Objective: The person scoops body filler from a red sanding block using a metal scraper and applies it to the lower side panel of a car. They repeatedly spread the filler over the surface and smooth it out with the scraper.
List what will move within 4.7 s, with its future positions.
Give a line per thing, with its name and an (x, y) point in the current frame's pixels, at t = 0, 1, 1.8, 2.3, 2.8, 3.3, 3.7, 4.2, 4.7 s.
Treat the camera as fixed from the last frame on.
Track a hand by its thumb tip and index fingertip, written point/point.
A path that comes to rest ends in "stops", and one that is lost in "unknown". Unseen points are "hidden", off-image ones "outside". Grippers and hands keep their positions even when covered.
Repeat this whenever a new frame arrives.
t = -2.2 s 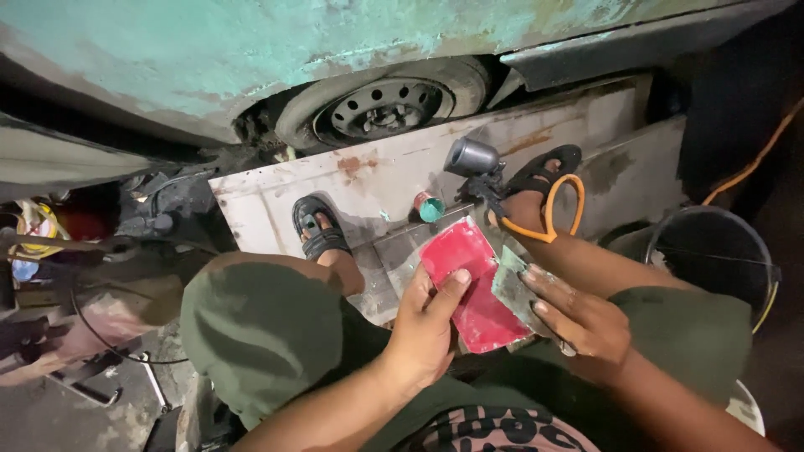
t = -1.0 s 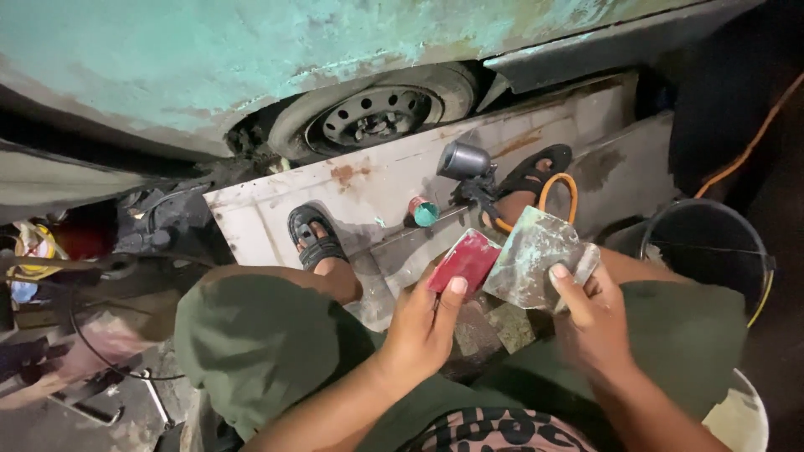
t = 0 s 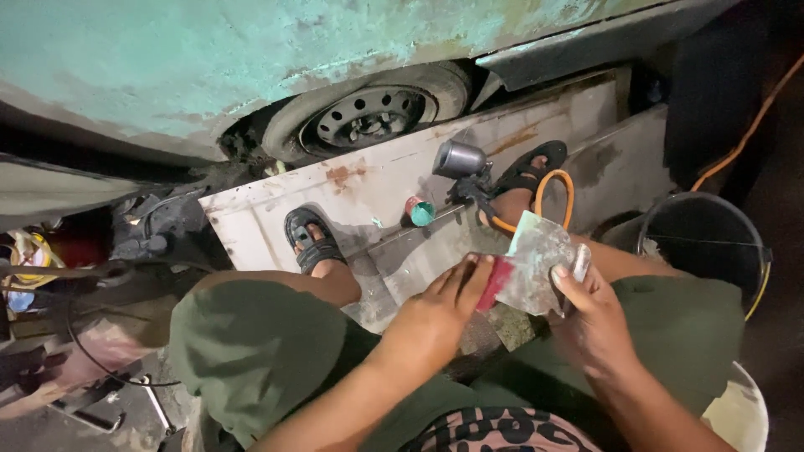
red sanding block: (495, 282) (454, 287) (478, 275) (449, 255) (433, 220) (437, 214) (438, 214) (445, 219) (450, 228)
metal scraper: (541, 265) (519, 271) (522, 244) (542, 237) (624, 72) (619, 7) (631, 59) outside outside
left hand: (462, 310)/(485, 262) (427, 283)/(443, 271) (446, 305)/(467, 258) (441, 298)/(436, 265) (418, 215)/(415, 199) (421, 211)/(418, 199) (424, 209)/(422, 200) (431, 215)/(434, 208) (440, 227)/(436, 230)
right hand: (558, 272)/(555, 252) (543, 298)/(540, 281) (539, 248)/(538, 241) (572, 236)/(567, 223) (628, 88)/(627, 92) (618, 5)/(619, 7) (637, 59)/(636, 61) (646, 20)/(639, 16) (642, 10)/(645, 3)

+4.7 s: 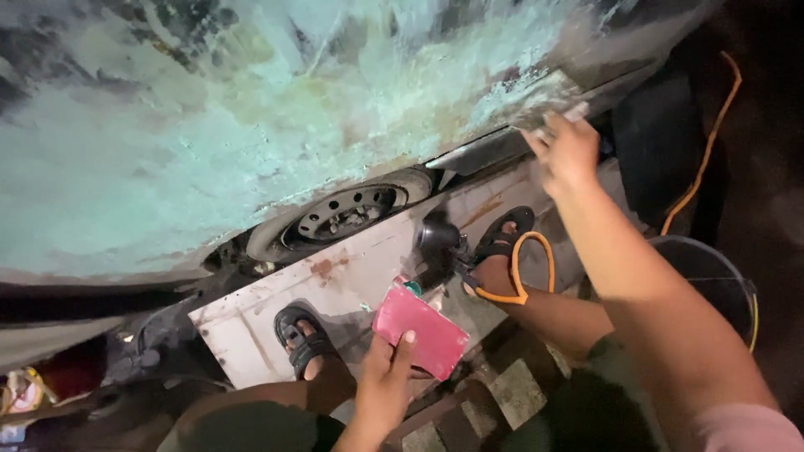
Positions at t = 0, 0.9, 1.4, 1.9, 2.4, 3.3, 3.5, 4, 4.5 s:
red sanding block: (421, 331) (526, 118) (540, 174) (543, 146) (516, 153) (469, 164) (478, 136) (399, 258) (378, 168)
metal scraper: (548, 103) (611, 198) (628, 197) (624, 196) (627, 198) (627, 201) (620, 202) (607, 213) (569, 217)
left hand: (409, 334)/(410, 332) (521, 112)/(512, 129) (537, 174)/(538, 181) (507, 153)/(526, 148) (511, 113)/(511, 125) (464, 166)/(468, 176) (469, 135)/(474, 136) (387, 258)/(391, 261) (376, 171)/(393, 169)
right hand: (550, 120)/(555, 111) (621, 211)/(620, 212) (640, 212)/(640, 207) (638, 211)/(633, 207) (640, 212)/(637, 213) (640, 214)/(640, 212) (634, 215)/(634, 215) (618, 227)/(618, 220) (582, 230)/(582, 226)

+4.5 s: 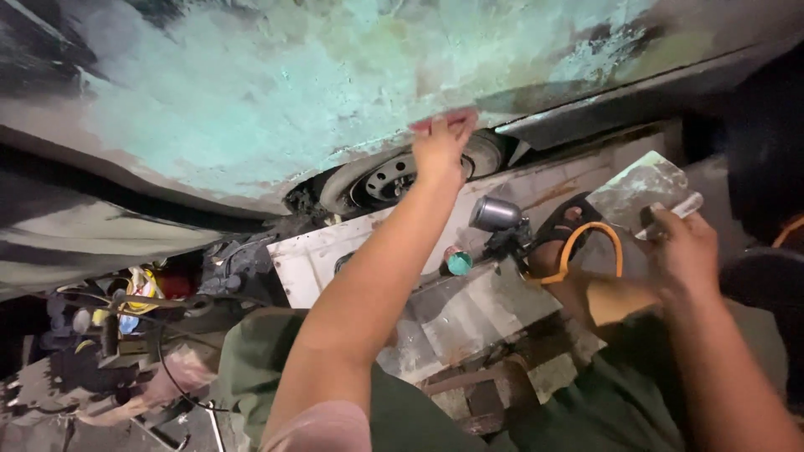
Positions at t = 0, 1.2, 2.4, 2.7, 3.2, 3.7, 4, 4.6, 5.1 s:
red sanding block: (446, 119) (483, 251) (408, 258) (393, 225) (431, 258) (442, 272) (436, 272) (420, 248) (446, 265)
metal scraper: (642, 195) (608, 199) (455, 146) (470, 201) (523, 225) (511, 258) (497, 272) (535, 243) (521, 247)
left hand: (443, 122)/(460, 122) (474, 246)/(466, 266) (396, 269)/(395, 274) (390, 236)/(388, 246) (403, 249)/(425, 246) (413, 258)/(435, 253) (406, 260)/(429, 247) (411, 260)/(414, 261) (436, 286)/(444, 263)
right hand: (655, 210)/(656, 206) (611, 219)/(612, 214) (472, 161)/(472, 145) (476, 195)/(482, 183) (536, 241)/(538, 225) (523, 277)/(525, 280) (506, 292)/(501, 268) (549, 255)/(555, 251) (542, 263)/(544, 252)

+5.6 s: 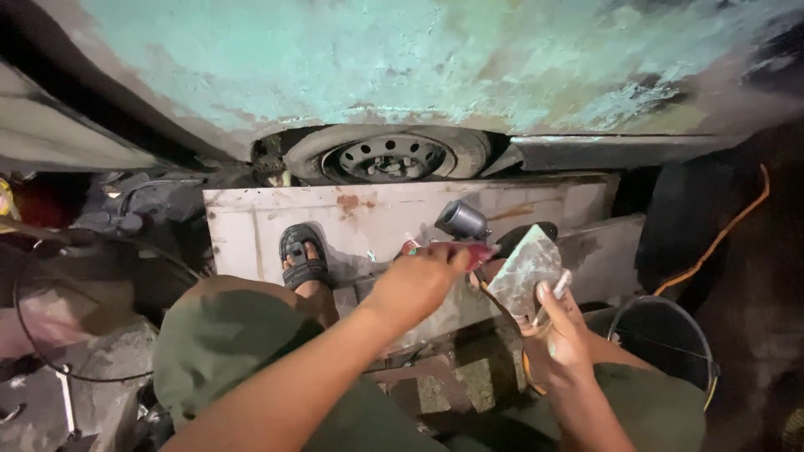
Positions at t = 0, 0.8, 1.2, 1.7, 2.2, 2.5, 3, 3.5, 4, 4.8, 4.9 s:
red sanding block: (462, 254) (482, 289) (479, 290) (469, 266) (490, 268) (478, 248) (463, 259) (482, 239) (473, 188) (469, 175) (491, 197)
metal scraper: (529, 277) (520, 287) (518, 290) (541, 286) (519, 265) (535, 256) (566, 247) (537, 233) (535, 208) (563, 173) (572, 177)
left hand: (427, 280)/(454, 258) (460, 269)/(476, 251) (468, 273)/(482, 253) (444, 262)/(453, 249) (455, 286)/(485, 262) (440, 281)/(470, 251) (448, 245)/(439, 260) (464, 220)/(474, 209) (465, 209)/(455, 184) (458, 169)/(450, 156) (479, 190)/(484, 179)
right hand: (541, 288)/(540, 274) (539, 325)/(535, 298) (525, 338)/(528, 300) (549, 296)/(549, 297) (523, 271)/(530, 278) (551, 265)/(558, 278) (576, 268)/(569, 261) (570, 265)/(544, 237) (546, 218)/(561, 211) (569, 206)/(573, 195) (576, 200)/(580, 182)

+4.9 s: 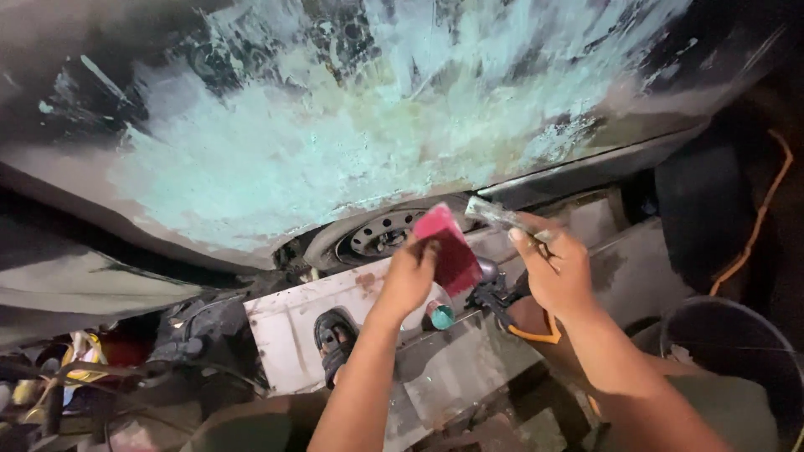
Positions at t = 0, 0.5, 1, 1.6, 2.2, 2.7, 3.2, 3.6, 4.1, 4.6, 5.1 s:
red sanding block: (447, 250) (446, 249) (468, 249) (466, 255) (476, 278) (428, 228) (283, 247) (248, 244) (253, 239) (207, 347) (244, 359)
metal scraper: (501, 217) (504, 254) (525, 247) (540, 239) (504, 280) (539, 296) (519, 330) (504, 331) (444, 320) (310, 276) (255, 222)
left hand: (433, 247)/(439, 237) (426, 245)/(431, 226) (460, 262)/(467, 241) (455, 284)/(455, 255) (468, 267)/(482, 245) (399, 236)/(399, 221) (271, 255)/(272, 250) (231, 251)/(228, 240) (244, 240)/(240, 241) (192, 381)/(204, 390) (232, 382)/(248, 386)
right hand: (510, 234)/(509, 219) (522, 275)/(507, 254) (534, 249)/(542, 240) (561, 250)/(562, 242) (549, 324)/(509, 284) (541, 309)/(538, 301) (529, 333)/(532, 345) (511, 334)/(519, 340) (457, 326)/(452, 323) (314, 278)/(314, 280) (264, 220)/(268, 221)

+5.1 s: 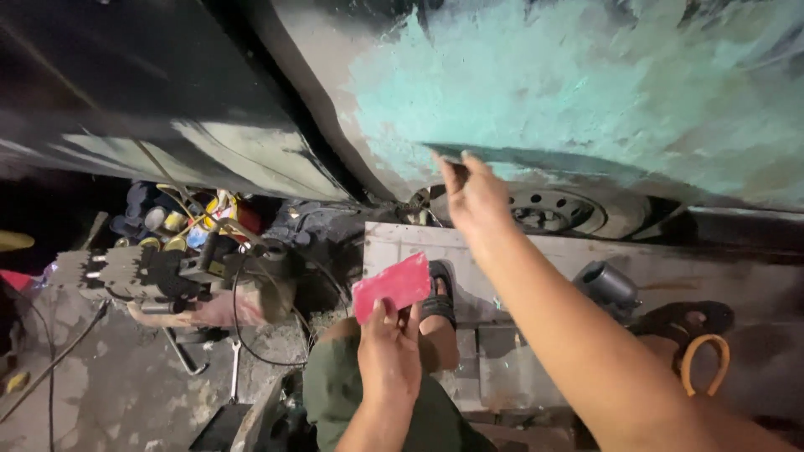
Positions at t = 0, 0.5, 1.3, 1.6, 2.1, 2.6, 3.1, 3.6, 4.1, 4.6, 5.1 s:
red sanding block: (392, 286) (416, 202) (590, 330) (634, 390) (656, 406) (636, 397) (589, 355) (621, 359) (648, 388) (646, 389) (628, 401)
metal scraper: (450, 156) (608, 270) (752, 351) (785, 376) (731, 403) (681, 428) (666, 402) (702, 391) (677, 379) (712, 391) (787, 413)
left hand: (376, 303)/(389, 312) (409, 205)/(416, 201) (560, 310)/(564, 286) (614, 360)/(613, 334) (637, 382)/(638, 353) (636, 388)/(633, 350) (573, 348)/(576, 322) (605, 373)/(608, 350) (634, 403)/(645, 370) (610, 401)/(647, 387) (627, 384)/(621, 363)
right hand: (463, 158)/(459, 159) (631, 288)/(642, 305) (749, 403)/(758, 374) outside (748, 432)/(749, 401) outside/(683, 433) (712, 445)/(683, 413) (724, 419)/(721, 396) (687, 423)/(703, 392) (710, 432)/(739, 410) outside

